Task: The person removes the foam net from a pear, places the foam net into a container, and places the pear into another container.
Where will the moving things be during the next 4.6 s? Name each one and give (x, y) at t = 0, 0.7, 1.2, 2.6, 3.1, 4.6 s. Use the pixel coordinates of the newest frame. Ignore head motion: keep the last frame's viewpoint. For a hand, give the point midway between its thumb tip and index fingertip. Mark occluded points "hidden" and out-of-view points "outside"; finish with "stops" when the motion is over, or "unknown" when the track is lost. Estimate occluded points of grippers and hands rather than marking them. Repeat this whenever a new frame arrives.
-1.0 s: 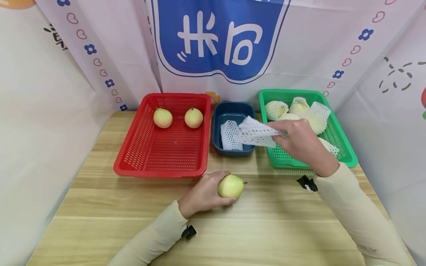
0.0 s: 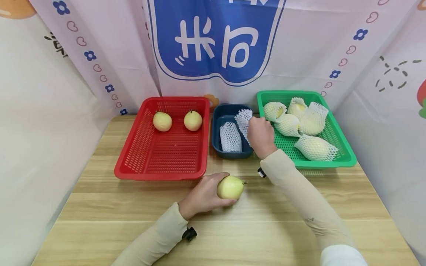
yellow pear: (230, 188) (230, 187) (230, 187) (229, 189) (222, 178) (176, 109)
white foam net: (244, 123) (243, 129) (243, 133) stops
left hand: (228, 188) (228, 188) (227, 187) (226, 189) (220, 178) (170, 107)
right hand: (245, 129) (232, 135) (243, 141) (265, 160) stops

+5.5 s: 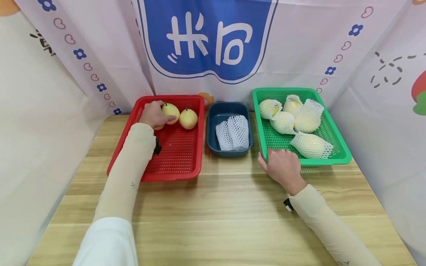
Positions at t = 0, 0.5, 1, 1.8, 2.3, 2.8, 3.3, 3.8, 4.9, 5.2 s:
yellow pear: (312, 146) (312, 146) (312, 146) (312, 146) (312, 146) (312, 146) (312, 146) (312, 146) (303, 144) (301, 140)
white foam net: (313, 146) (313, 146) (313, 146) (313, 146) (313, 146) (313, 146) (313, 146) (313, 146) (299, 143) (298, 140)
left hand: (165, 110) (164, 110) (163, 108) (163, 111) (181, 137) (195, 166) (191, 174) stops
right hand: (261, 159) (261, 159) (261, 160) (261, 160) (261, 160) (261, 160) (261, 159) (263, 152) (296, 148) (294, 140)

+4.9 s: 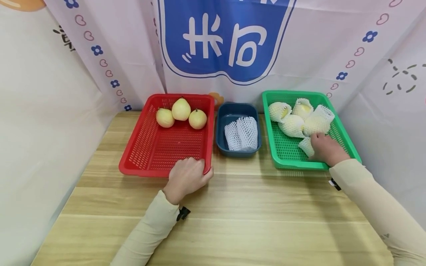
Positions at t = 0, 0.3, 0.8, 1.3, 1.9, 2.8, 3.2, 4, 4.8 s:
yellow pear: (313, 147) (311, 143) (298, 129) (249, 175) (242, 184) (244, 189) (241, 188) (238, 187) (232, 188)
white foam net: (308, 146) (308, 143) (294, 129) (245, 175) (239, 184) (244, 190) (243, 190) (240, 191) (244, 192)
left hand: (199, 172) (199, 172) (200, 172) (199, 172) (200, 172) (231, 182) (232, 185) (229, 184) (229, 190)
right hand: (305, 151) (303, 143) (284, 129) (236, 173) (231, 184) (231, 189) (229, 188) (228, 187) (236, 188)

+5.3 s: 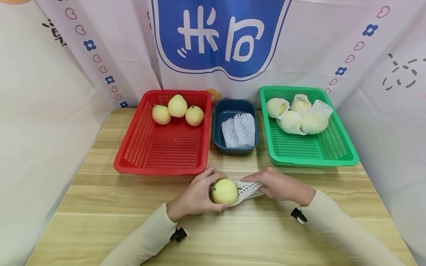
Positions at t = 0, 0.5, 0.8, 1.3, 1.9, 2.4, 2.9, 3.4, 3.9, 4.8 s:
yellow pear: (225, 192) (225, 194) (227, 194) (228, 194) (228, 194) (228, 194) (228, 194) (228, 193) (227, 194) (200, 157)
white foam net: (248, 190) (248, 177) (238, 142) (229, 123) (224, 130) (226, 128) stops
left hand: (222, 194) (223, 194) (226, 193) (228, 193) (228, 192) (228, 192) (228, 192) (227, 192) (227, 193) (201, 158)
right hand: (243, 184) (243, 163) (241, 136) (232, 112) (225, 126) (227, 120) (235, 115) (257, 131) (263, 154) (267, 155)

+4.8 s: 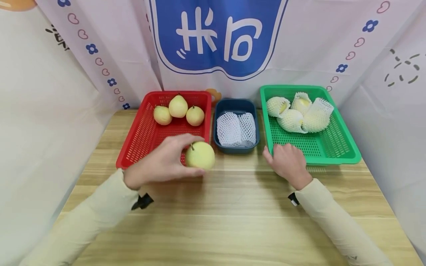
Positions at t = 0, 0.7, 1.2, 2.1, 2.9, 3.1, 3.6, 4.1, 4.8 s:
yellow pear: (200, 157) (192, 128) (193, 130) stops
left hand: (200, 157) (189, 126) (189, 130) (182, 125) (193, 153) (197, 164) (198, 166) stops
right hand: (267, 154) (266, 154) (266, 154) (266, 155) (266, 154) (266, 155) (266, 154) (264, 157) (269, 102)

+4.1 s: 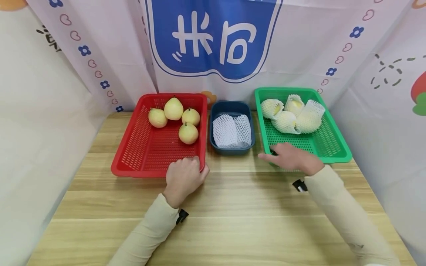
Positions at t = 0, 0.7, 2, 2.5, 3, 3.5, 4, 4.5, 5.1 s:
yellow pear: (272, 109) (272, 109) (266, 111) (269, 101) (260, 107) (237, 170) (234, 185) (237, 184) (239, 185)
white foam net: (270, 109) (270, 109) (264, 111) (267, 102) (258, 108) (234, 171) (231, 186) (234, 185) (235, 186)
left hand: (194, 168) (195, 170) (194, 171) (194, 170) (194, 169) (195, 169) (196, 168) (206, 169) (214, 188)
right hand: (260, 157) (264, 103) (261, 111) (262, 103) (252, 108) (229, 170) (225, 185) (229, 184) (230, 186)

